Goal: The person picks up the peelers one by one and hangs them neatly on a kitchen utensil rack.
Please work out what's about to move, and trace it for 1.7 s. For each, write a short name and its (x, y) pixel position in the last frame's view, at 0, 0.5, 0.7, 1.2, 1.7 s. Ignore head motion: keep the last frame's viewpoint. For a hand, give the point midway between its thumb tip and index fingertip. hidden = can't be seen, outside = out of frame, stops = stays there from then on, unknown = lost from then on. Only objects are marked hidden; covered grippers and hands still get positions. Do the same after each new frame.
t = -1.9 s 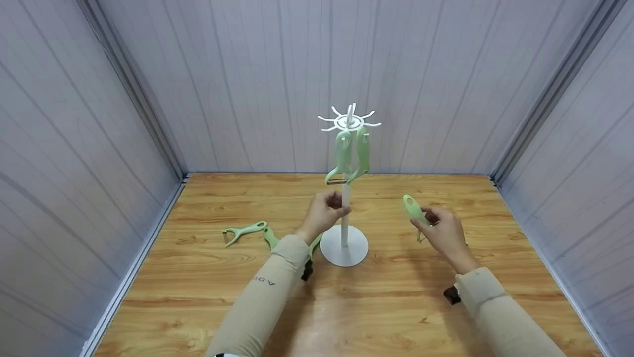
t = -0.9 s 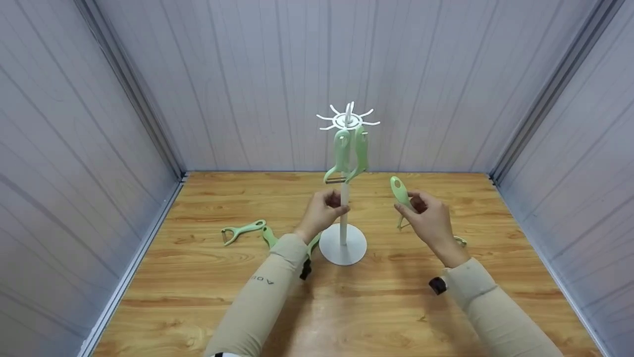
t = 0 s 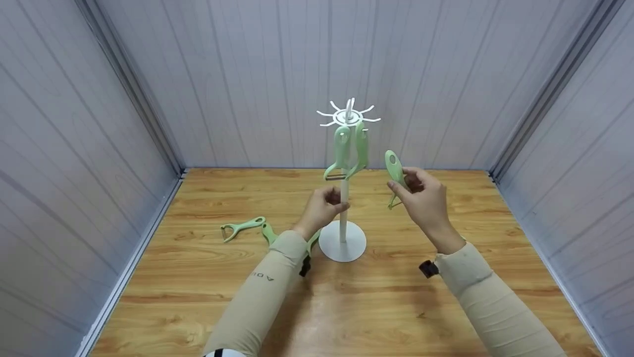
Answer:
green peeler with wide handle: (395, 173) (394, 160) (393, 153) (386, 139) (378, 136)
right hand: (390, 176) (387, 163) (387, 157) (380, 142) (372, 138)

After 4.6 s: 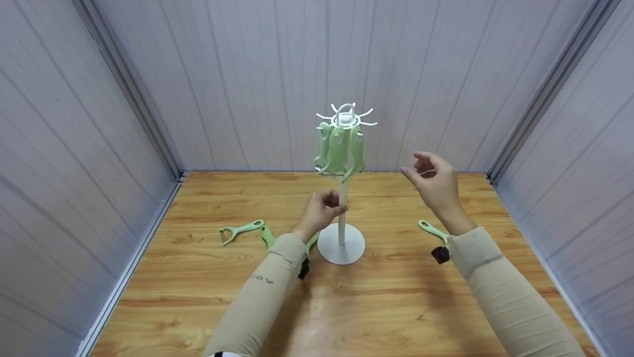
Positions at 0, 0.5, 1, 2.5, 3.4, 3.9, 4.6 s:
pale mint peeler with slim handle: (435, 232) (435, 232) (435, 232) (438, 233) (435, 236) (436, 232) (434, 216)
right hand: (404, 161) (418, 177) (429, 194) (437, 234) (435, 240) (437, 236) (432, 219)

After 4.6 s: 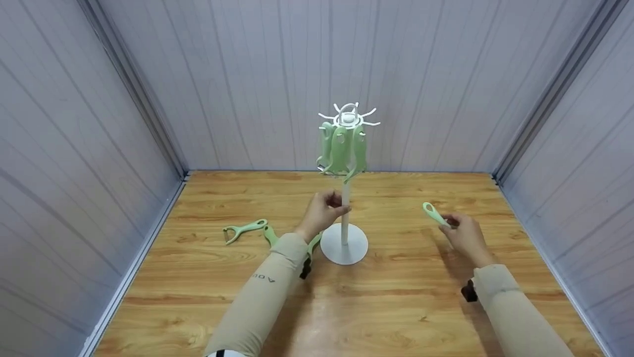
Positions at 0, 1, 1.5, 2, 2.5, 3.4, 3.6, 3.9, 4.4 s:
pale mint peeler with slim handle: (437, 216) (432, 203) (428, 191) (423, 178) (417, 166) (404, 147) (399, 144) (389, 142) (377, 143)
right hand: (436, 219) (428, 204) (426, 192) (421, 180) (416, 168) (401, 150) (395, 147) (387, 145) (375, 146)

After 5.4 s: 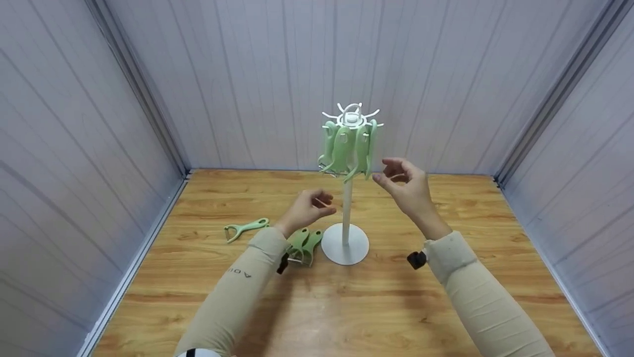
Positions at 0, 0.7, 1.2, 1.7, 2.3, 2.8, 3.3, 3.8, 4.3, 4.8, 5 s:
green peeler with wide handle: hidden (276, 242) (276, 242) (276, 242) (276, 242) (275, 239) (274, 237) (270, 238) (270, 227) (269, 209) (269, 201)
left hand: (332, 204) (298, 212) (276, 219) (264, 223) (265, 229) (272, 233) (274, 237) (269, 241) (268, 227) (266, 207) (265, 199)
right hand: (375, 168) (363, 195) (351, 203) (340, 207) stops

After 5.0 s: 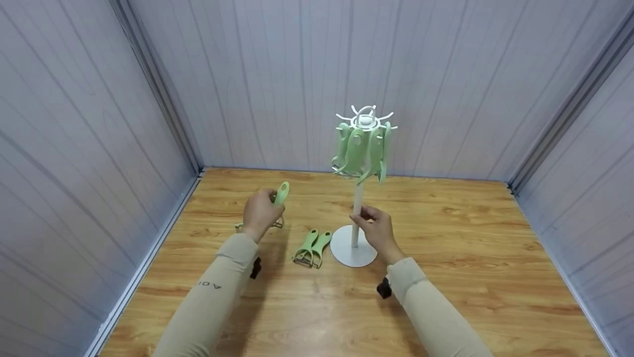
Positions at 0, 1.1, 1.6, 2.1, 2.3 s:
green peeler with wide handle: (280, 200) (294, 163) (307, 144) (322, 131) (328, 129)
left hand: (276, 198) (292, 162) (306, 145) (319, 132) (323, 130)

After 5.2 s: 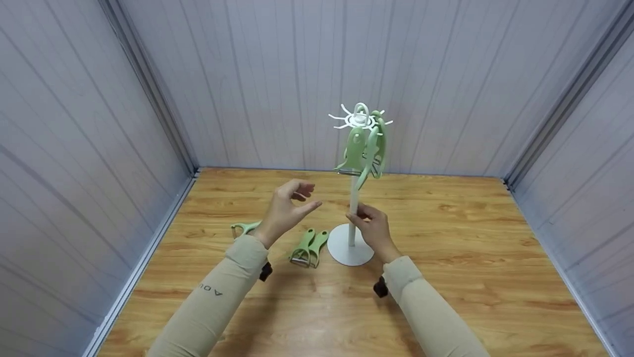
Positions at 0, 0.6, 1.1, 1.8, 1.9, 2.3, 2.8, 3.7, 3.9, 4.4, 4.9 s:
green peeler with wide handle: (304, 245) (304, 245) (304, 245) (305, 242) (305, 242) (299, 239) (297, 238) (296, 219) (295, 212) (297, 199) (300, 183)
left hand: (315, 193) (310, 220) (307, 232) (306, 235) (304, 235) (296, 235) (294, 242) (295, 219) (295, 213) (295, 200) (298, 185)

